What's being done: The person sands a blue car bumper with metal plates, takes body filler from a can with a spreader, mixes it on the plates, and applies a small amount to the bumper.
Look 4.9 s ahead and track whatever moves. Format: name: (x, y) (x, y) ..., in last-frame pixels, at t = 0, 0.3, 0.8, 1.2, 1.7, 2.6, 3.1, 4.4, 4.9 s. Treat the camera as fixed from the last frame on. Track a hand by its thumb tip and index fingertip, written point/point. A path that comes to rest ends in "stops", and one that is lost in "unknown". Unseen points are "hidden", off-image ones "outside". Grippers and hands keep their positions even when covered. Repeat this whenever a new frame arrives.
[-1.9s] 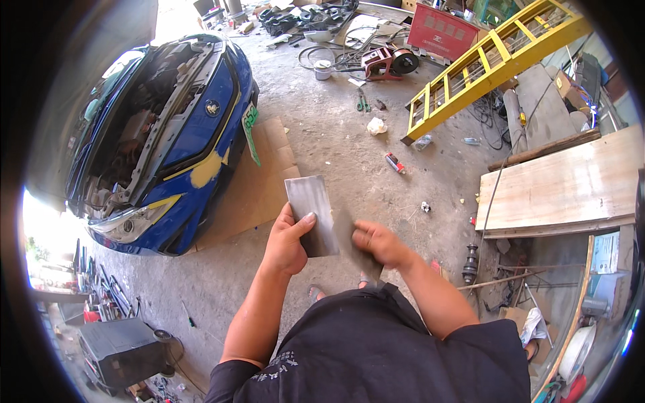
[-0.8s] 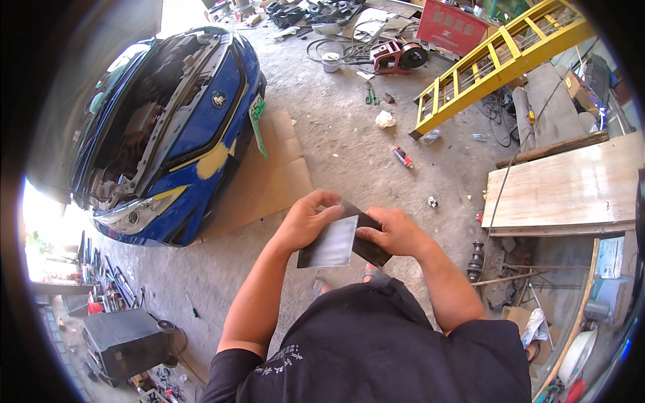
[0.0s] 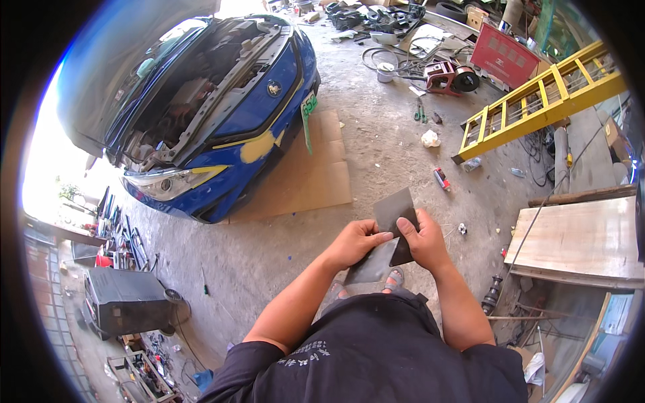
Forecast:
rectangular metal plate: (373, 262) (351, 236) (350, 249) (356, 251) (357, 258) (340, 230) (344, 239) (342, 236) (345, 213)
rectangular metal plate: (397, 225) (392, 238) (397, 225) (398, 225) (401, 225) (377, 250) (377, 239) (380, 244) (378, 253)
left hand: (387, 236)/(385, 238) (366, 214)/(368, 222) (358, 220)/(362, 229) (365, 222)/(368, 227) (366, 221)/(366, 216) (339, 210)/(357, 206) (342, 219)/(362, 218) (345, 214)/(363, 217) (343, 196)/(331, 181)
right hand: (401, 218)/(405, 220) (394, 230)/(398, 227) (404, 215)/(405, 223) (408, 215)/(408, 225) (411, 215)/(409, 224) (382, 246)/(380, 225) (381, 232)/(372, 219) (376, 243)/(362, 238) (379, 238)/(369, 223)

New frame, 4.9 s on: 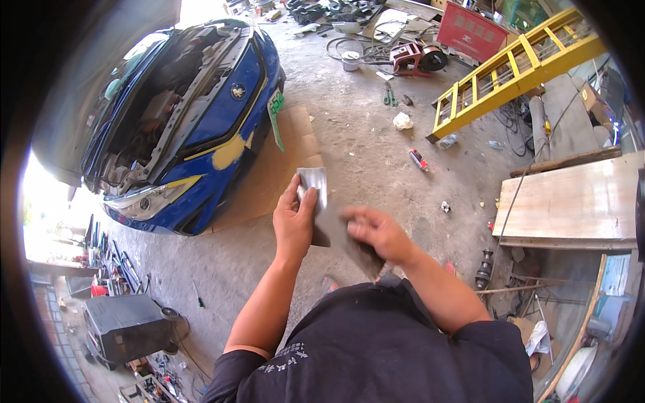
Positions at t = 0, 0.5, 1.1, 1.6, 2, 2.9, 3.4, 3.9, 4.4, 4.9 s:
rectangular metal plate: (315, 206) (338, 209) (309, 189) (313, 194) (331, 215) (343, 253) (344, 245) (319, 221) (318, 223) (327, 238)
rectangular metal plate: (353, 242) (382, 184) (352, 229) (345, 248) (395, 210) (389, 186) (359, 198) (380, 221) (376, 209) (384, 221)
left hand: (311, 189)/(299, 175) (330, 208)/(315, 175) (307, 202)/(290, 164) (304, 202)/(303, 168) (319, 215)/(327, 185) (334, 247)/(344, 236) (340, 240)/(342, 235) (310, 210)/(315, 196) (293, 214)/(338, 197) (314, 233)/(350, 228)
right hand: (352, 227)/(340, 212) (387, 171)/(379, 158) (350, 226)/(336, 211) (352, 237)/(341, 219) (403, 200)/(391, 180) (393, 179)/(375, 159) (364, 216)/(367, 217) (381, 215)/(384, 223) (376, 202)/(386, 192) (378, 213)/(381, 199)

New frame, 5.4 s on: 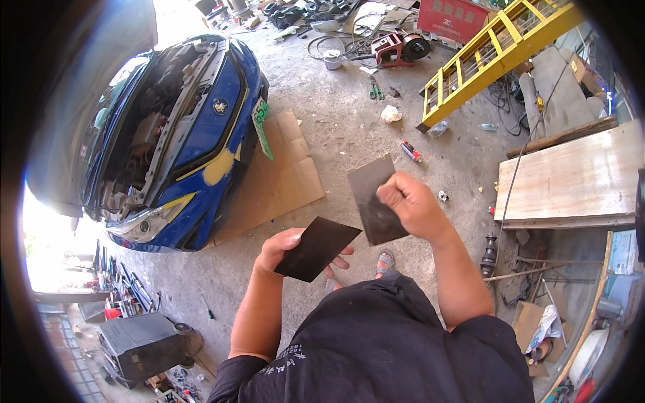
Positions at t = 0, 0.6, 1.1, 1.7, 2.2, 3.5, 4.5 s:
rectangular metal plate: (317, 249) (361, 233) (349, 178) (309, 101) (322, 65) (325, 35) (350, 26)
rectangular metal plate: (378, 199) (388, 196) (406, 168) (334, 104) (370, 73) (362, 30) (366, 18)
left hand: (295, 236)/(343, 239) (351, 212)/(383, 219) (342, 172)/(350, 166) (312, 103)/(306, 95) (321, 63)/(321, 60) (324, 27)/(329, 33) (350, 19)/(350, 23)
right hand: (380, 195)/(386, 200) (396, 207)/(395, 206) (409, 171)/(410, 158) (346, 119)/(333, 102) (373, 68)/(375, 65) (360, 26)/(365, 31) (363, 17)/(367, 18)

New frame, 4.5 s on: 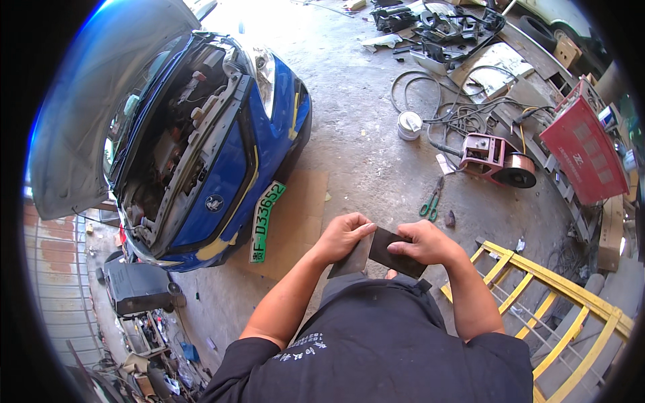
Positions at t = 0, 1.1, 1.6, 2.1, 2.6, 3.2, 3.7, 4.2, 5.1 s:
rectangular metal plate: (354, 256) (361, 231) (357, 222) (354, 216) (346, 202) (346, 203) (324, 194) (317, 185) (332, 197)
rectangular metal plate: (397, 252) (402, 197) (405, 200) (388, 209) (370, 200) (379, 189) (386, 201) (390, 212) (381, 189)
left hand: (372, 227)/(371, 232) (363, 201)/(363, 212) (353, 199)/(357, 210) (348, 199)/(353, 202) (347, 203)/(341, 188) (346, 203)/(339, 186) (326, 197)/(315, 180) (315, 185)/(308, 166) (330, 199)/(326, 186)
right hand: (392, 249)/(404, 243) (404, 193)/(407, 189) (409, 197)/(405, 185) (390, 206)/(387, 193) (370, 214)/(365, 191) (375, 208)/(370, 180) (374, 232)/(357, 207) (401, 213)/(397, 192) (381, 183)/(391, 182)

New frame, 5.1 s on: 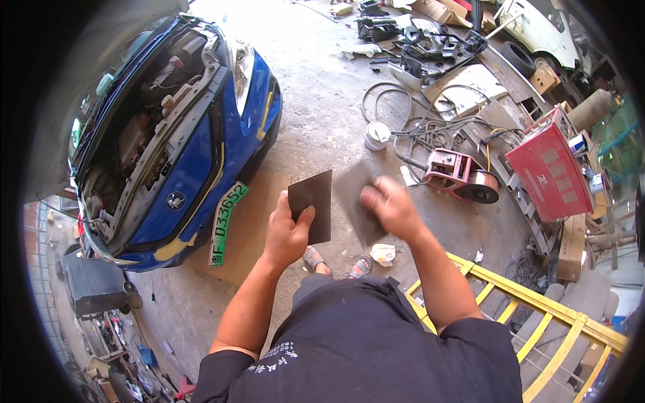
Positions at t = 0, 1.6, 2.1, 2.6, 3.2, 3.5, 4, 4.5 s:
rectangular metal plate: (311, 207) (317, 254) (314, 237) (337, 237) (333, 246) (339, 245) (326, 267) (309, 248)
rectangular metal plate: (362, 201) (383, 209) (388, 222) (385, 230) (383, 234) (380, 239) (383, 242) (379, 245)
left hand: (310, 208)/(305, 195) (322, 220)/(321, 228) (316, 209)/(319, 216) (345, 210)/(350, 208) (346, 219)/(349, 219) (335, 209)/(340, 220) (340, 225)/(339, 224) (324, 213)/(329, 218)
right hand: (364, 196)/(371, 195) (386, 202)/(386, 190) (387, 212)/(369, 202) (382, 219)/(358, 217) (380, 220)/(347, 222) (373, 222)/(336, 225) (372, 229)/(337, 225) (367, 227)/(331, 225)

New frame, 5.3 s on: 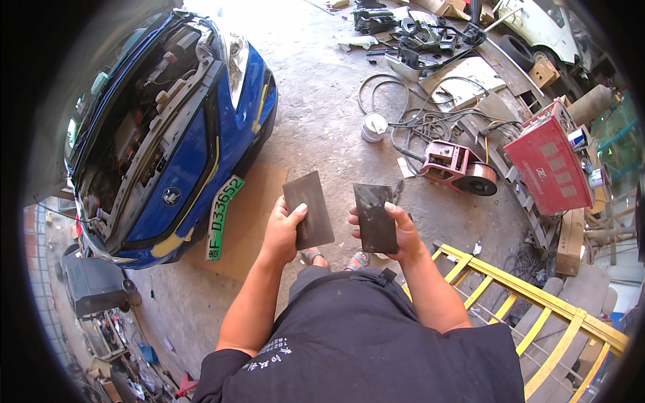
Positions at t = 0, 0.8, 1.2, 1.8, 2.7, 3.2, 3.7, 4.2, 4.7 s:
rectangular metal plate: (309, 211) (318, 213) (330, 210) (328, 206) (311, 195) (326, 199) (309, 188) (304, 223) (329, 249)
rectangular metal plate: (376, 218) (353, 209) (355, 200) (353, 208) (345, 236) (350, 220) (371, 225) (382, 198) (375, 233)
left hand: (305, 204)/(305, 196) (318, 210)/(313, 194) (331, 211)/(325, 195) (328, 208)/(319, 191) (307, 194)/(298, 174) (321, 202)/(310, 186) (307, 189)/(303, 173) (294, 186)/(304, 210) (342, 220)/(341, 220)
right hand: (390, 205)/(358, 203) (349, 227)/(351, 202) (346, 219)/(345, 191) (351, 226)/(348, 187) (345, 233)/(342, 193) (350, 227)/(344, 188) (377, 203)/(369, 181) (386, 189)/(392, 159) (367, 219)/(372, 215)

